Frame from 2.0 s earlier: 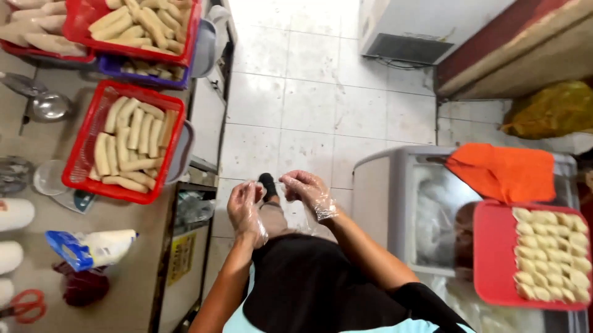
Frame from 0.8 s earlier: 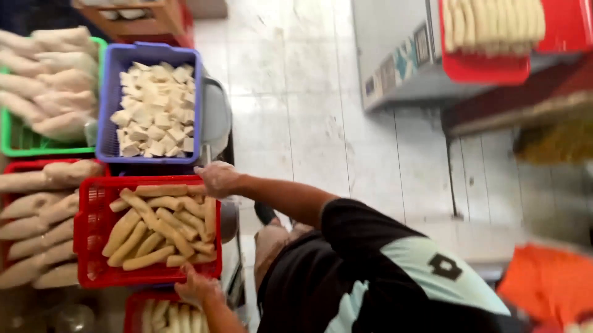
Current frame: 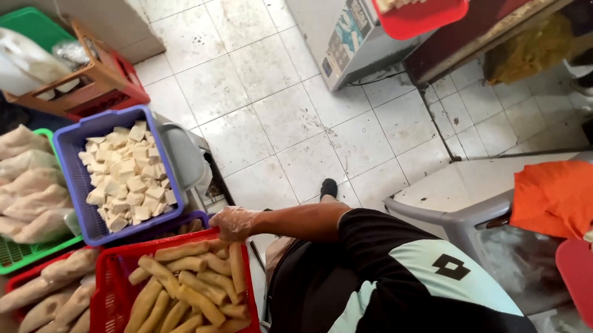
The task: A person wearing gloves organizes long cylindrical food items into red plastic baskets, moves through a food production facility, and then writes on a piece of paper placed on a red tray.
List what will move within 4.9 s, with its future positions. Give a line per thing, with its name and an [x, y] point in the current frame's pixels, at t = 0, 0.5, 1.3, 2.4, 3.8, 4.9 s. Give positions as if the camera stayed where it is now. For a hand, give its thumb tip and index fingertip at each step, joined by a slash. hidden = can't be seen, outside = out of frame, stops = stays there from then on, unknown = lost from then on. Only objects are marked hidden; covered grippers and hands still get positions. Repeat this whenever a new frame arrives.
red perforated plastic basket: [174, 291] [279, 156] outside outside outside outside
right hand: [219, 239]/[214, 237] [344, 141]/[344, 140] [558, 6]/[565, 12] outside outside outside

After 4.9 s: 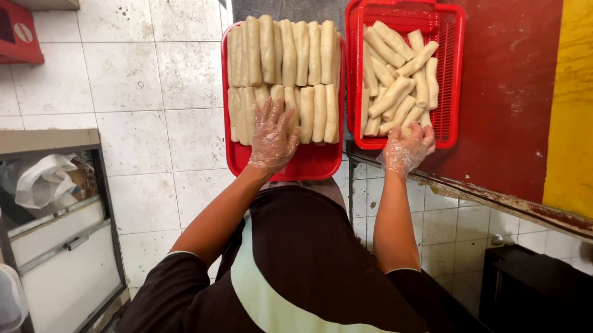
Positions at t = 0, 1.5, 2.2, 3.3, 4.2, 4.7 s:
left hand: [298, 131]/[293, 110] [271, 115]/[262, 97] [300, 135]/[295, 111] [339, 145]/[339, 120] [284, 66]/[268, 39] [275, 68]/[254, 48]
right hand: [397, 131]/[411, 127] [399, 129]/[404, 126] [399, 131]/[404, 127] [398, 130]/[404, 127] [379, 93]/[415, 73] [388, 94]/[409, 97]

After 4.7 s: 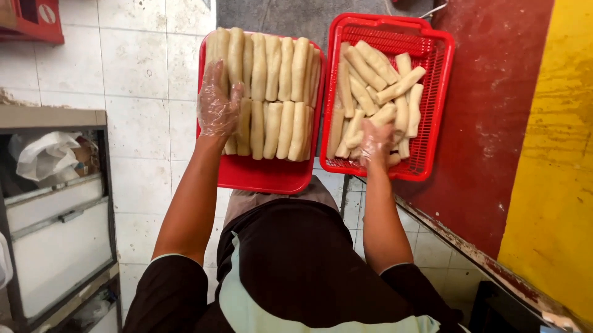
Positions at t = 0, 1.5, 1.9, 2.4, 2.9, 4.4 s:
pale dough roll: [374, 122] [346, 118] [348, 117] [345, 115] [341, 116] [341, 118]
left hand: [237, 84]/[218, 62] [198, 146]/[195, 131] [201, 157]/[196, 143] [210, 165]/[202, 155] [208, 123]/[198, 105] [254, 129]/[252, 105]
right hand: [364, 119]/[389, 124] [309, 115]/[345, 119] [316, 117]/[351, 119] [315, 117]/[349, 117] stops

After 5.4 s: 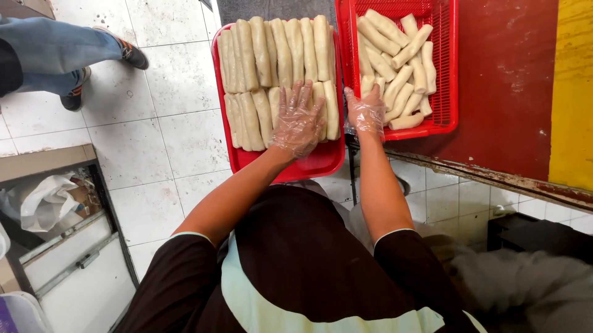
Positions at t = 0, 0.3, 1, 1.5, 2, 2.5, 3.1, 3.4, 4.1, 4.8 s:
pale dough roll: [368, 89] [368, 88] [373, 85] [287, 46] [307, 43] stops
pale dough roll: [364, 57] [364, 57] [364, 57] [364, 57] [366, 49] [358, 38] [327, 31] [335, 35] [335, 35] hidden
pale dough roll: hidden hidden [382, 56] [382, 56] [382, 56] [382, 56] [382, 56] [373, 50] [337, 24] [321, 39]
left hand: [325, 122]/[324, 100] [332, 125]/[335, 101] [282, 71]/[275, 43] [272, 65]/[265, 39] [288, 59]/[284, 23] [290, 60]/[280, 19] [299, 55]/[279, 4] [304, 56]/[293, 11] [300, 60]/[296, 24] [318, 62]/[310, 29]
right hand: [345, 89]/[375, 86] [345, 88]/[376, 86] [353, 78]/[382, 78] [283, 49]/[291, 30] [366, 65]/[371, 49] [351, 46]/[364, 30] [322, 39]/[320, 30] [362, 45]/[385, 29] [335, 28]/[337, 18] [369, 58]/[383, 54]

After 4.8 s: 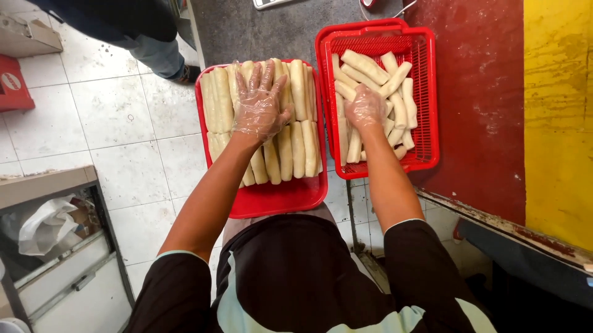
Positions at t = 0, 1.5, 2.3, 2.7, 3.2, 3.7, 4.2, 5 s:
pair of pale dough rolls: hidden [356, 123] [359, 138] [280, 161] [248, 156] [242, 157] [254, 159] [254, 159]
pair of pale dough rolls: hidden hidden [345, 117] [345, 117] [345, 117] [345, 117] [347, 108] [320, 136]
left hand: [292, 107]/[284, 76] [297, 148]/[287, 122] [300, 163]/[288, 145] [283, 178]/[277, 165] [252, 161]/[234, 147] [241, 161]/[225, 145] [246, 163]/[226, 149] [252, 160]/[237, 143]
right hand: [346, 99]/[360, 94] [344, 132]/[355, 127] [352, 142]/[357, 138] [275, 163]/[284, 163] [242, 160]/[258, 136] [265, 140]/[266, 135] [339, 113]/[355, 101] [312, 131]/[321, 119]

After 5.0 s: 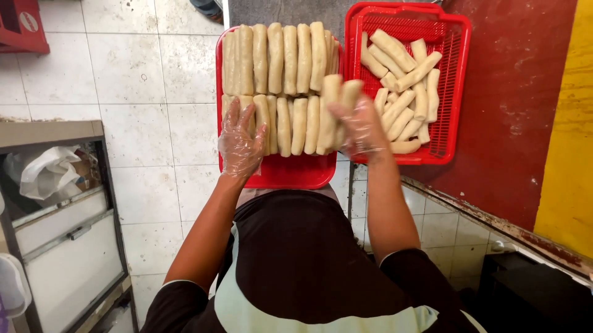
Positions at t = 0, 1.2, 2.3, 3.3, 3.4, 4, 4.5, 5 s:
pair of pale dough rolls: [419, 71] [419, 71] [432, 69] [341, 114] [319, 120] [320, 123] [314, 121] [310, 117]
left hand: [264, 126]/[251, 107] [307, 145]/[302, 107] [312, 133]/[306, 108] [305, 139]/[298, 112] [307, 140]/[298, 109] [313, 135]/[311, 107] [309, 135]/[309, 105] [365, 177]/[340, 136]
right hand: [329, 105]/[340, 94] [356, 124]/[363, 113] [430, 58]/[432, 65] [331, 121]/[340, 110] [312, 124]/[321, 110] [313, 132]/[325, 94] [314, 121]/[321, 114] [349, 89]/[341, 71]

